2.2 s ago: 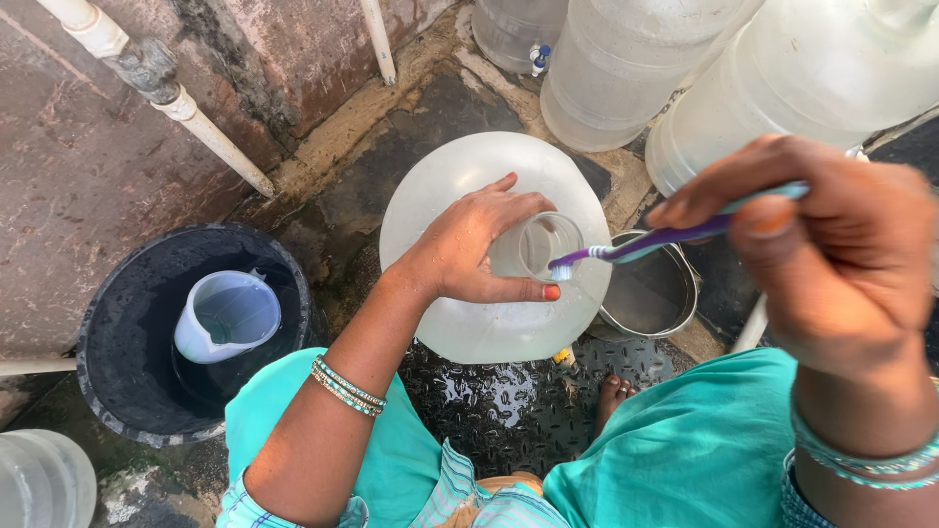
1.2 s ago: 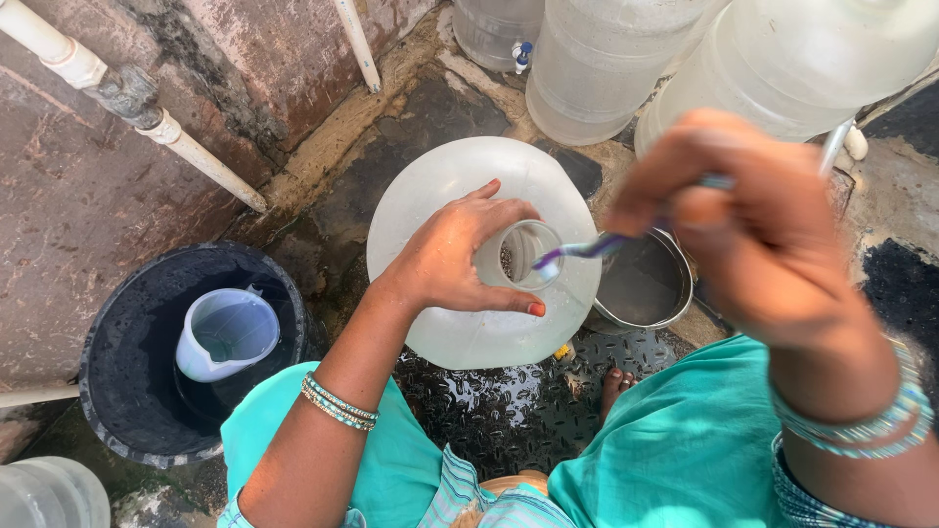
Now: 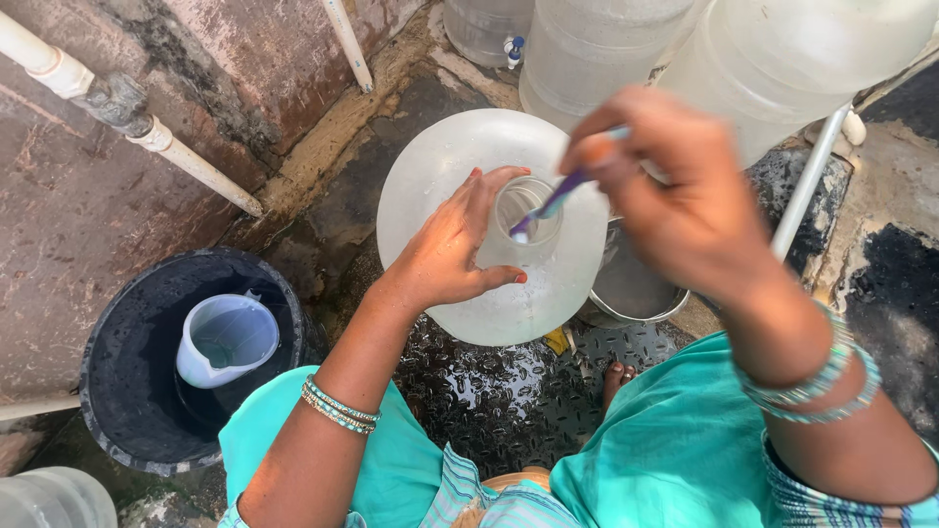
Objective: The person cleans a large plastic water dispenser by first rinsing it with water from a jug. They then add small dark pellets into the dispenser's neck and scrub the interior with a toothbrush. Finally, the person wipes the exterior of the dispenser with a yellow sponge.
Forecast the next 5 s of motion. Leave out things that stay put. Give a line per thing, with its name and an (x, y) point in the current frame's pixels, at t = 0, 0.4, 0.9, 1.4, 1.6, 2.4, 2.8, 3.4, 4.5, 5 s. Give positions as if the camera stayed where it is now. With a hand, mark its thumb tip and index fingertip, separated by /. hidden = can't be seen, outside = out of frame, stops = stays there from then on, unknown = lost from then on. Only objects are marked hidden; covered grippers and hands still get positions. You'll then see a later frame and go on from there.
large translucent plastic water jug: (493, 229) (495, 228) (495, 227) (496, 231) (494, 225) (487, 220) (489, 221) (471, 219) (462, 205) (473, 215)
purple and teal toothbrush: (565, 188) (655, 174) (634, 182) (633, 195) (744, 192) (628, 193) (635, 168) (631, 202) (640, 242) (640, 242)
yellow sponge: (558, 340) (558, 340) (558, 340) (558, 340) (558, 340) (558, 340) (558, 340) (558, 340) (536, 342) hidden
left hand: (525, 283)/(519, 168) (533, 278)/(521, 169) (537, 276)/(522, 170) (539, 283)/(523, 174) (540, 277)/(517, 168) (524, 253)/(508, 154) (524, 253)/(511, 156) (503, 255)/(489, 159) (500, 216)/(477, 151) unknown
right hand: (588, 151)/(575, 169) (747, 89)/(698, 135) (712, 126)/(683, 159) (743, 134)/(698, 105) (860, 67)/(811, 58) (574, 203)/(585, 187) (614, 189)/(628, 175) (618, 207)/(633, 207) (529, 338)/(532, 327) (609, 275)/(610, 272)

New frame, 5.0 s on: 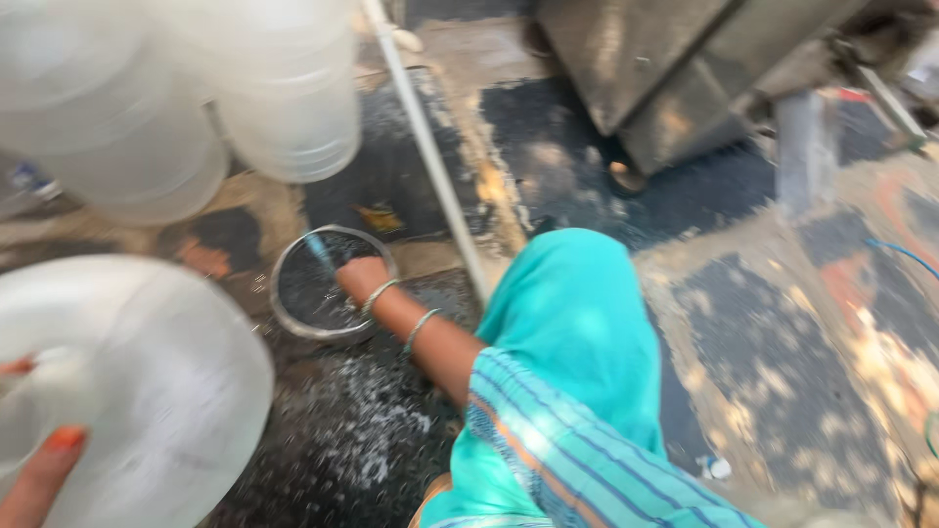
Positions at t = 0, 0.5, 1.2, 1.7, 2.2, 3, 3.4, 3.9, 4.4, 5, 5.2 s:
large translucent plastic water jug: (86, 421) (126, 404) (59, 426) outside stops
yellow sponge: hidden hidden (335, 281) (84, 294) outside outside outside outside outside outside outside
right hand: (347, 287)/(346, 284) (347, 324)/(346, 307) (355, 274)/(346, 265) (221, 225)/(218, 214) (123, 356)/(89, 355) (136, 367)/(109, 337) (171, 402)/(131, 359) (113, 389)/(118, 369) (152, 403)/(130, 388) (208, 408)/(180, 395) (222, 397)/(197, 392)

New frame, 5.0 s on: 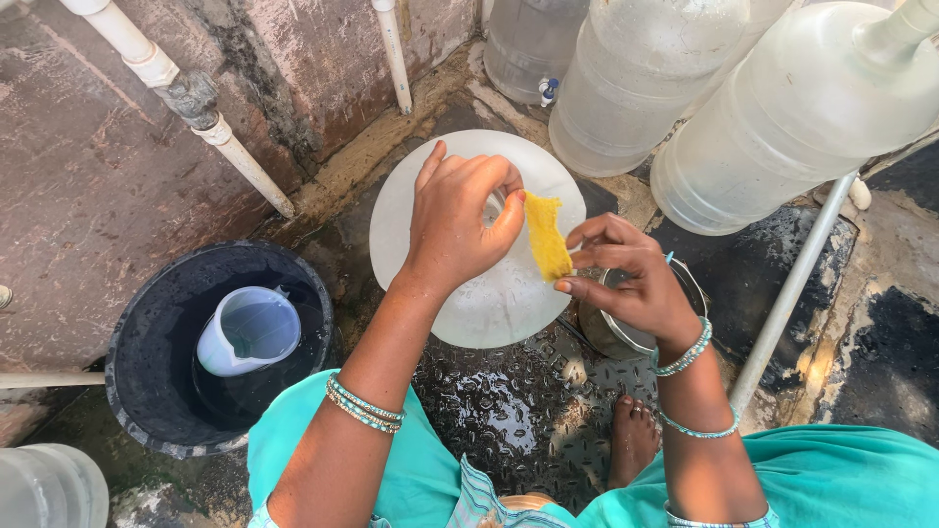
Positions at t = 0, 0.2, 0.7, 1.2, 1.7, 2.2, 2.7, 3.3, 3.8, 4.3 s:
large translucent plastic water jug: (480, 241) (480, 241) (480, 241) (480, 241) (480, 241) (480, 241) (488, 239) (470, 236) (458, 246) (456, 238)
yellow sponge: (547, 236) (571, 248) (571, 229) (575, 235) (576, 246) (654, 252) (650, 213) (536, 196) (497, 204) (469, 225)
left hand: (516, 198)/(510, 198) (535, 208)/(528, 206) (553, 233)/(550, 212) (562, 239)/(555, 207) (548, 227)/(553, 218) (547, 244)/(564, 218) (508, 227)/(517, 201) (485, 211)/(481, 198) (453, 194)/(446, 194) (418, 168)/(408, 179)
right hand: (564, 289)/(563, 268) (592, 294)/(588, 277) (585, 225)/(583, 218) (586, 249)/(587, 215) (588, 249)/(588, 221) (659, 260)/(668, 240) (650, 204)/(665, 193) (532, 240)/(540, 199) (476, 269)/(472, 216) (452, 305)/(445, 244)

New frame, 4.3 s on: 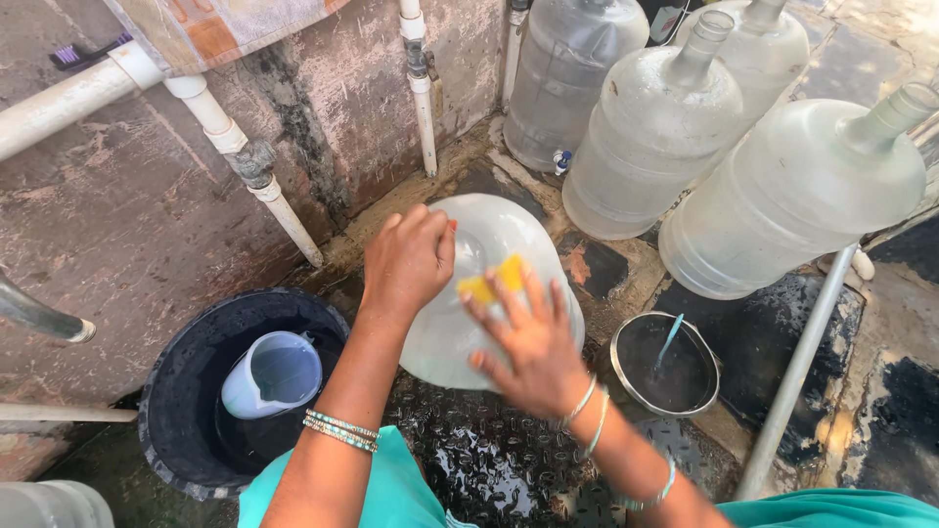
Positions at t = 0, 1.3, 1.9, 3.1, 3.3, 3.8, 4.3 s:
large translucent plastic water jug: (481, 293) (488, 282) (489, 281) (456, 315) (454, 317) (448, 320) (441, 324)
yellow sponge: (493, 282) (547, 307) (530, 259) (485, 351) (517, 280) (505, 261) hidden
left hand: (449, 229)/(439, 239) (459, 210)/(447, 219) (464, 210)/(455, 218) (378, 249)/(359, 249) (370, 254)/(351, 253) (359, 257)/(341, 255) (346, 244)/(326, 247)
right hand: (475, 356)/(470, 299) (512, 363)/(553, 302) (497, 313)/(507, 269) (443, 434)/(478, 344) (534, 316)/(524, 278) (519, 308)/(498, 261) (593, 311)/(576, 319)

